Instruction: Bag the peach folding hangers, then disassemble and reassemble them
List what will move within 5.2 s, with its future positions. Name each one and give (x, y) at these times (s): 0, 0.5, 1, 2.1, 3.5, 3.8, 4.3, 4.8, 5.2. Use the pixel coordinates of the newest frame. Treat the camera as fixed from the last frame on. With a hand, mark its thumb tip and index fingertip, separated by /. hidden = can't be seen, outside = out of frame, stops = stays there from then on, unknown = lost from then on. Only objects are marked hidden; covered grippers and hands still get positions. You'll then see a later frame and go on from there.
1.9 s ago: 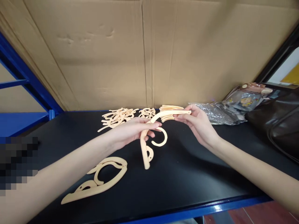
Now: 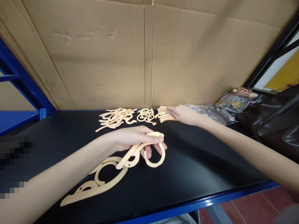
peach folding hanger: (138, 149) (144, 135) (164, 116) (186, 138) (156, 125) hidden hidden hidden hidden
peach folding hanger: (99, 182) (99, 182) (99, 182) (99, 182) (99, 182) (99, 182) (99, 182) (111, 176) (153, 152)
curved peach hanger arm: hidden hidden hidden hidden hidden (175, 119) (166, 106) hidden hidden
wavy peach hanger end piece: hidden hidden hidden hidden hidden (150, 134) (122, 112) hidden hidden
left hand: (168, 139)/(165, 151) (158, 114)/(146, 126) (159, 115)/(161, 121) (155, 128)/(150, 135) (158, 125)/(160, 133) (157, 130)/(150, 145) (126, 115)/(127, 111) (122, 161)/(118, 160) (151, 142)/(147, 136)
right hand: (167, 113)/(168, 117) (160, 110)/(156, 108) (172, 119)/(166, 125) (173, 130)/(173, 137) (173, 126)/(170, 130) (173, 116)/(172, 124) (170, 104)/(167, 104) (162, 131)/(154, 134) (159, 138)/(156, 138)

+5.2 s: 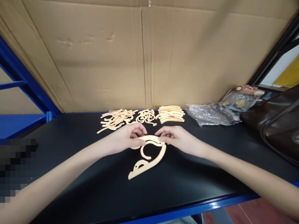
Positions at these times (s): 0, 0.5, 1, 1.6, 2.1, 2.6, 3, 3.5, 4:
peach folding hanger: (149, 154) (150, 148) (167, 140) (183, 161) (179, 158) (194, 147) (171, 148) (142, 134) (145, 149)
wavy peach hanger end piece: hidden hidden (128, 139) (147, 156) (136, 171) (121, 106) hidden hidden hidden
left hand: (149, 143)/(146, 137) (147, 140)/(146, 134) (140, 125)/(139, 132) (152, 137)/(144, 149) (154, 157)/(143, 166) (126, 106)/(128, 108) (130, 109)/(134, 108) (152, 133)/(149, 140) (159, 142)/(149, 154)
right hand: (158, 140)/(155, 139) (156, 138)/(159, 142) (164, 127)/(161, 125) (172, 143)/(160, 139) (170, 157)/(172, 162) (168, 124)/(163, 126) (174, 116)/(172, 116) (171, 124)/(172, 123) (165, 137)/(159, 134)

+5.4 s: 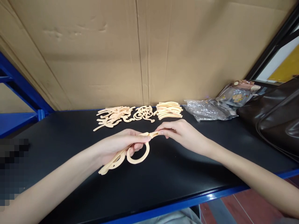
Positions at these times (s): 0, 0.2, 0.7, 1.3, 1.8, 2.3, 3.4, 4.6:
peach folding hanger: (135, 144) (133, 143) (123, 143) (138, 140) (140, 148) (136, 155) (137, 139) (135, 154)
curved peach hanger arm: hidden hidden hidden hidden hidden hidden (161, 129) (169, 146)
left hand: (154, 138)/(146, 145) (154, 138)/(137, 146) (146, 141)/(130, 144) (156, 137)/(144, 144) (158, 145)/(146, 156) (161, 150)/(149, 159) (158, 132)/(154, 140) (147, 144)/(151, 134)
right hand: (158, 132)/(156, 134) (158, 132)/(157, 132) (156, 133)/(154, 136) (163, 136)/(159, 133) (166, 147)/(161, 138) (166, 149)/(162, 148) (164, 128)/(163, 129) (156, 156)/(166, 147)

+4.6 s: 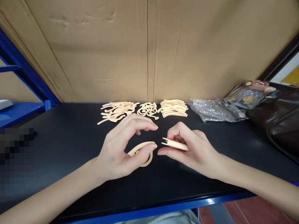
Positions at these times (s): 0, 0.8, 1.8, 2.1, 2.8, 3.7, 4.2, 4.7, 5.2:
peach folding hanger: (140, 151) (140, 151) (140, 151) (140, 151) (137, 154) (149, 128) (154, 122) (156, 120) (200, 130)
curved peach hanger arm: (176, 144) (174, 144) (171, 141) (166, 139) (177, 98) hidden hidden hidden hidden
peach hanger hook: hidden hidden hidden hidden hidden hidden (140, 144) (147, 125) (148, 103)
left hand: (153, 141)/(158, 130) (161, 141)/(165, 139) (156, 139)/(160, 133) (158, 141)/(160, 139) (148, 140)/(144, 139) (142, 113)/(148, 119) (150, 120)/(150, 132) (156, 120)/(149, 120) (158, 102)/(155, 101)
right hand: (161, 153)/(172, 146) (156, 169)/(168, 154) (164, 151)/(170, 146) (165, 147)/(167, 149) (178, 101)/(179, 98) (154, 130)/(155, 134) (167, 120)/(165, 119) (164, 122)/(164, 126) (179, 101)/(175, 95)

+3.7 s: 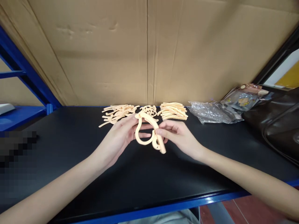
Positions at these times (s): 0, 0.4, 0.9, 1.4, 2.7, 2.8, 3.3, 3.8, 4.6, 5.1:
peach folding hanger: (150, 129) (155, 124) (157, 122) (198, 132) (159, 128) (157, 128) (158, 122) hidden hidden hidden
peach hanger hook: hidden (142, 145) (148, 127) (148, 106) hidden hidden hidden hidden hidden hidden
wavy peach hanger end piece: hidden hidden hidden hidden hidden hidden (147, 130) (120, 108) hidden hidden
left hand: (143, 116)/(150, 121) (151, 122)/(151, 133) (156, 122)/(150, 122) (158, 105)/(155, 104) (157, 131)/(160, 136) (157, 131)/(160, 136) (158, 128)/(159, 130) (126, 107)/(128, 107) (154, 144)/(152, 130) (153, 145)/(150, 130)
right hand: (155, 131)/(156, 135) (167, 122)/(165, 121) (164, 124)/(164, 128) (178, 104)/(174, 99) (167, 126)/(165, 125) (167, 126)/(165, 130) (171, 123)/(168, 126) (173, 101)/(170, 102) (163, 130)/(161, 124) (160, 146)/(155, 133)

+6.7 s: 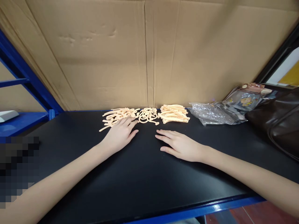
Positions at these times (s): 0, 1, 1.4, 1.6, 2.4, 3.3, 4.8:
pair of peach hanger end pieces: (133, 119) (136, 129) (144, 137) (152, 165) stops
peach hanger hook: (151, 121) (151, 121) (151, 121) (151, 121) (152, 124) (157, 146) (157, 146)
curved peach hanger arm: hidden hidden hidden hidden hidden (170, 121) (159, 149)
left hand: (139, 130)/(139, 122) (148, 143)/(148, 139) (154, 156)/(166, 143) (136, 138)/(150, 129) (146, 140)/(152, 142) (152, 143)/(155, 142) (154, 147)/(152, 150)
right hand: (161, 150)/(156, 137) (161, 150)/(156, 137) (162, 148)/(155, 133) (161, 149)/(155, 129) (160, 139)/(156, 131) (171, 122)/(168, 117) (184, 112)/(185, 115)

